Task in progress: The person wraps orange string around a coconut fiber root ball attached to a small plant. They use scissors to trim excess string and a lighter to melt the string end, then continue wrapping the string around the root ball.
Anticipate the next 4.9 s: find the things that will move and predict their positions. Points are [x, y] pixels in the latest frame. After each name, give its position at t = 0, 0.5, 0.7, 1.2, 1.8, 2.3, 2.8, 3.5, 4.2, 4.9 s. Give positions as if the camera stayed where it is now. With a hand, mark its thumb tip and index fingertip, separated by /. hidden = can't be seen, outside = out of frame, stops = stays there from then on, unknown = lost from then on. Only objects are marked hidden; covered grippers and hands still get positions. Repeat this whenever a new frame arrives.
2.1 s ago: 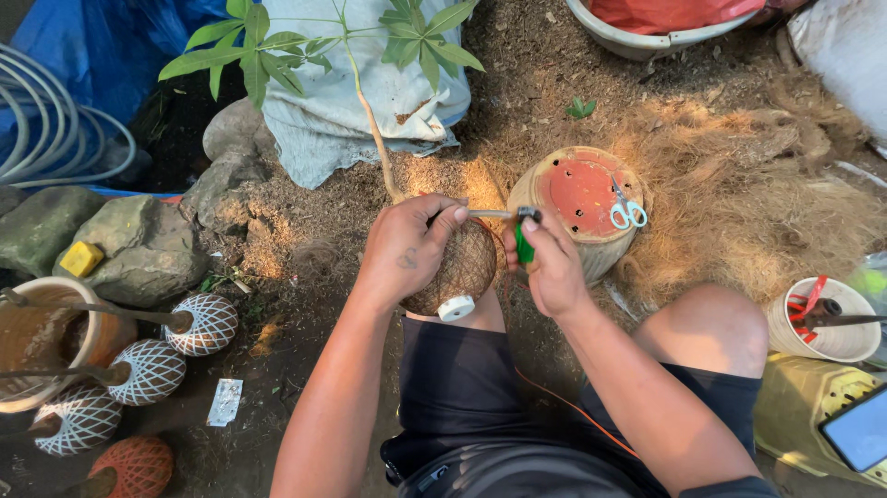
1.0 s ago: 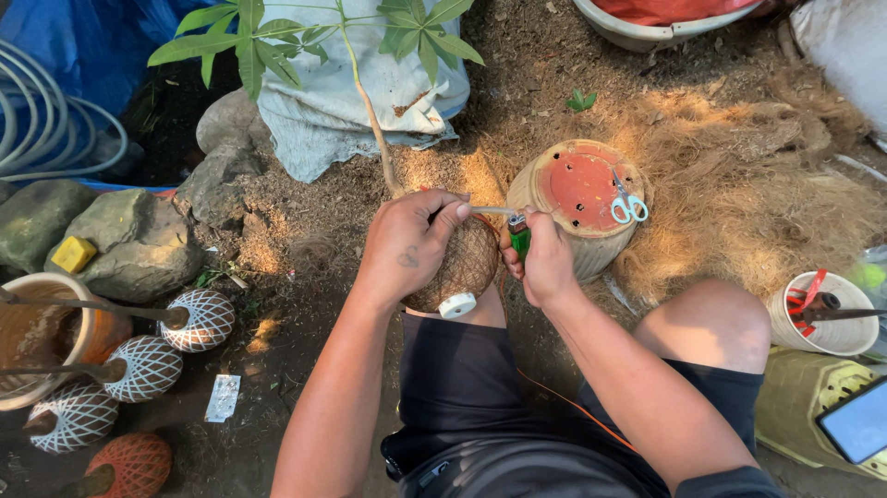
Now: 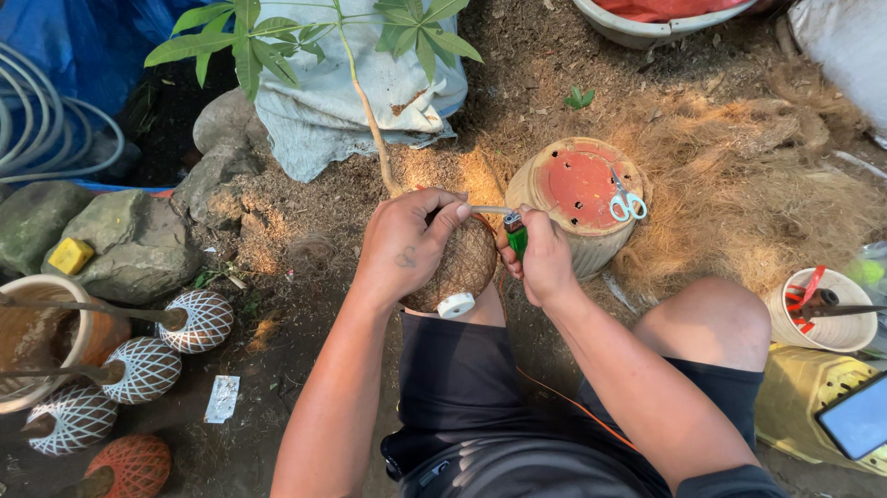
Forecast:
green lighter: [517, 237] [516, 237] [517, 237] [515, 236] [516, 237] [517, 237] [517, 236] [518, 237] [580, 201] [580, 207]
left hand: [469, 207]/[462, 201] [469, 207]/[462, 201] [468, 207]/[461, 199] [467, 206]/[460, 200] [466, 209]/[461, 202] [468, 207]/[463, 201] [468, 207]/[463, 201] [469, 207]/[462, 201] [454, 212]/[451, 208] [460, 220]/[455, 218]
right hand: [530, 208]/[507, 239] [530, 209]/[506, 240] [530, 208]/[507, 239] [530, 209]/[506, 240] [529, 208]/[507, 240] [530, 208]/[508, 239] [530, 208]/[508, 239] [530, 209]/[508, 239] [606, 170]/[568, 194] [578, 137]/[576, 136]

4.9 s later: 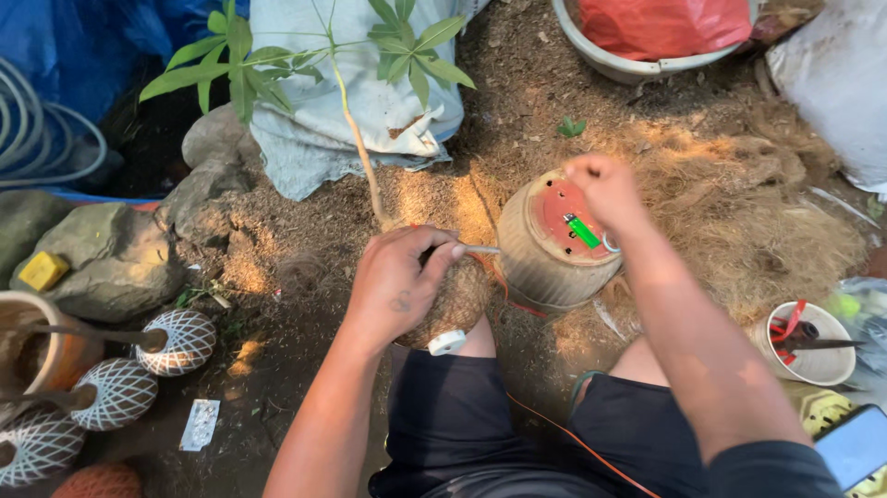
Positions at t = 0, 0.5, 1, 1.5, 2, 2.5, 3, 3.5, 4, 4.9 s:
thin translucent glue stick: [480, 249] [469, 251] [531, 242] [494, 328] stops
orange string: [561, 429] [546, 441] [550, 454] [546, 441] stops
left hand: [457, 250]/[452, 247] [466, 251]/[456, 250] [462, 237]/[458, 240] [474, 231]/[467, 235] [475, 230]/[466, 235] stops
right hand: [566, 169]/[564, 168] [475, 267]/[482, 252] [524, 266]/[527, 254] [491, 331]/[497, 322] [481, 333]/[485, 325] [484, 330]/[490, 322] stops

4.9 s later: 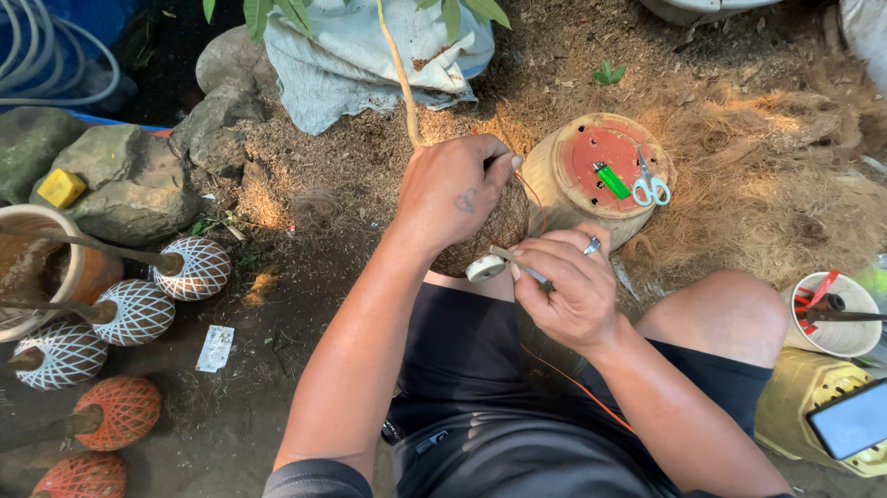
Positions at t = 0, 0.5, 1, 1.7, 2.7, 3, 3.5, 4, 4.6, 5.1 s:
small plant with coconut fiber root ball: [484, 224] [484, 223] [484, 224] [485, 223] [457, 209] [456, 209] [459, 225] [461, 237] [461, 231] [459, 224]
thin translucent glue stick: [518, 263] [520, 260] [505, 254] [497, 258] hidden hidden hidden hidden hidden hidden
orange string: [568, 379] [568, 378] [568, 378] [578, 384] [540, 293] [527, 292] [519, 326] [523, 348] [526, 349] [512, 336]
left hand: [518, 159]/[504, 166] [516, 159]/[505, 165] [518, 158]/[506, 163] [516, 157]/[505, 161] [472, 153]/[467, 150] [472, 158]/[468, 153] [463, 173]/[474, 156] [464, 193]/[446, 95] [468, 209]/[445, 111] [448, 239]/[470, 182]
right hand: [515, 263]/[521, 254] [515, 264]/[520, 254] [508, 263]/[514, 257] [507, 288]/[499, 274] [602, 199]/[616, 193] [588, 173]/[604, 176] [478, 195]/[478, 169] [493, 183]/[496, 167] [524, 169]/[517, 164] [520, 218]/[506, 214]

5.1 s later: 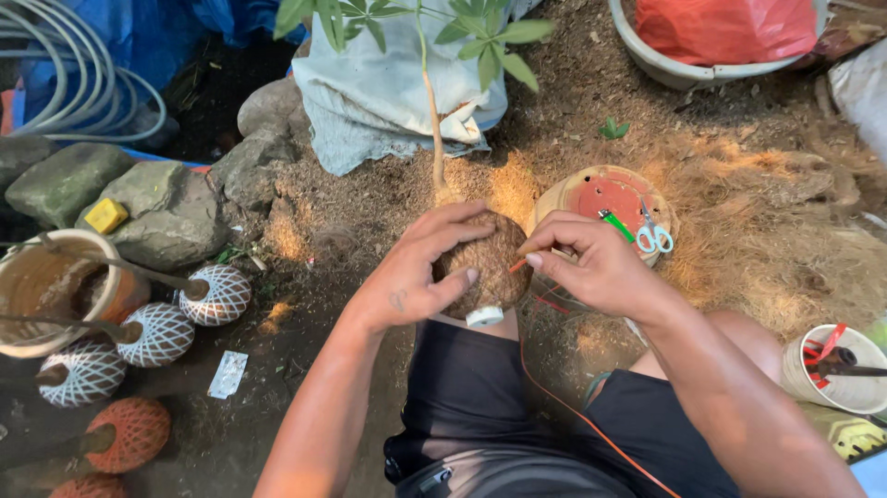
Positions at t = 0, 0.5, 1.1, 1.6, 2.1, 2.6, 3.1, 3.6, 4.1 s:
small plant with coconut fiber root ball: [481, 264] [477, 253] [482, 250] [485, 247] [491, 246] [489, 243] [491, 238] stops
orange string: [528, 373] [533, 371] [533, 371] [534, 367] [539, 358] [547, 346] [551, 339] [540, 353] [535, 351]
left hand: [471, 278]/[492, 227] [465, 272]/[488, 230] [470, 296]/[491, 228] [474, 300]/[492, 227] [480, 293]/[491, 226] [480, 291]/[489, 225] [474, 292]/[511, 257] [479, 290]/[517, 250] [487, 291]/[519, 248]
right hand: [537, 261]/[524, 257] [516, 288]/[501, 256] [512, 285]/[499, 255] [511, 284]/[497, 255] [509, 282]/[495, 256] [517, 267]/[506, 239] [519, 230]/[514, 209] [532, 249]/[548, 211] [501, 282]/[546, 202]

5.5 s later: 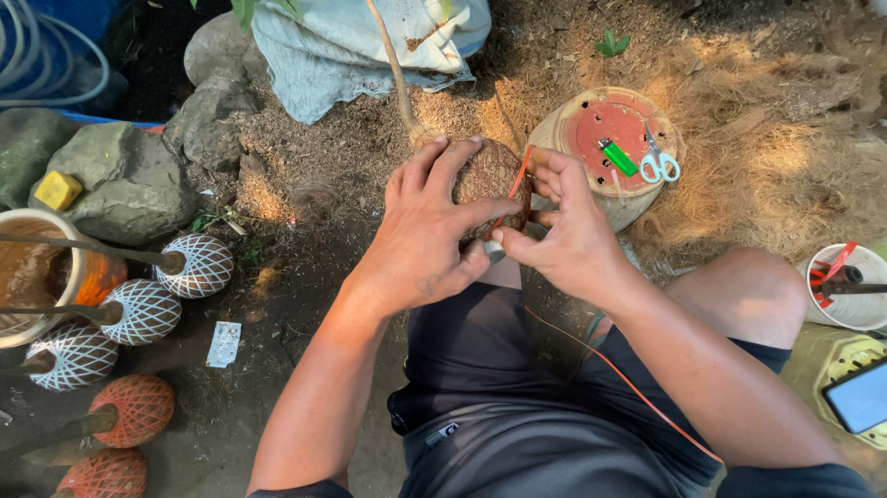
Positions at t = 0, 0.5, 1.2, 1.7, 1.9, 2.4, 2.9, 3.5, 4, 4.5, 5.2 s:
small plant with coconut fiber root ball: [481, 191] [481, 190] [480, 199] [476, 211] [473, 211] [469, 218] [470, 220] [479, 223] [435, 260] [438, 265] [466, 264]
orange string: [538, 317] [538, 317] [536, 315] [551, 294] [569, 273] [539, 308] [536, 305] [549, 281] [522, 324] [529, 325] [552, 321]
left hand: [478, 257]/[513, 205] [481, 257]/[512, 207] [481, 258]/[491, 158] [457, 268]/[491, 185] [450, 271]/[490, 198] [449, 274]/[495, 197] [459, 273]/[489, 204] [457, 283]/[494, 224] [414, 182]/[400, 161] [461, 153]/[446, 181] [489, 174]/[480, 149]
right hand: [496, 237]/[537, 153] [501, 233]/[536, 148] [503, 236]/[528, 150] [521, 222]/[534, 186] [550, 204]/[551, 186] [515, 231]/[527, 220] [524, 219]/[531, 210] [530, 178]/[539, 174] [470, 240]/[480, 238] [467, 281]/[484, 269] [512, 255]/[519, 243]

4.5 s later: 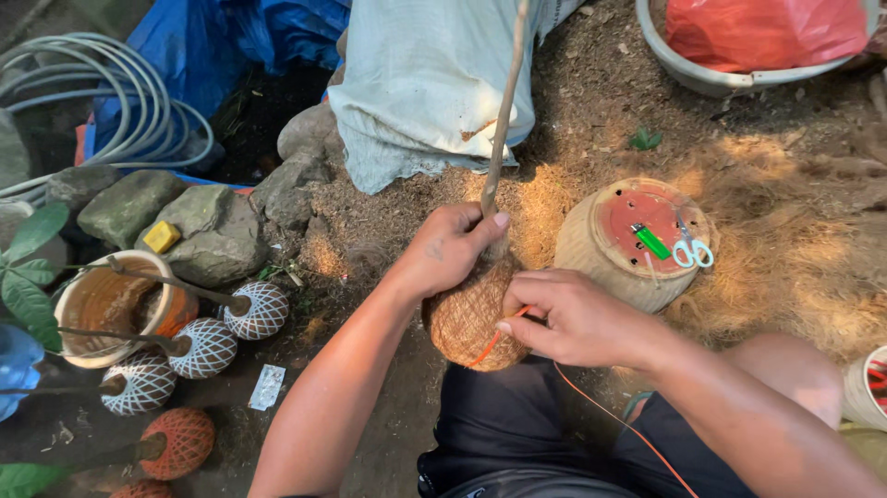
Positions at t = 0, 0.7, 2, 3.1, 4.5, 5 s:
small plant with coconut fiber root ball: [478, 313] [503, 312] [504, 311] [505, 308] [462, 296] [482, 293]
orange string: [560, 371] [583, 369] [588, 353] [589, 334] [551, 318] [574, 342]
left hand: [504, 217]/[489, 239] [527, 234]/[520, 214] [497, 230]/[517, 220] [496, 270]/[493, 245] [425, 237]/[423, 215] [435, 231]/[434, 207]
right hand: [504, 326]/[520, 317] [546, 306]/[553, 296] [527, 266]/[535, 268] [546, 297]/[554, 303] [556, 322]/[567, 333] [541, 302]/[532, 284]

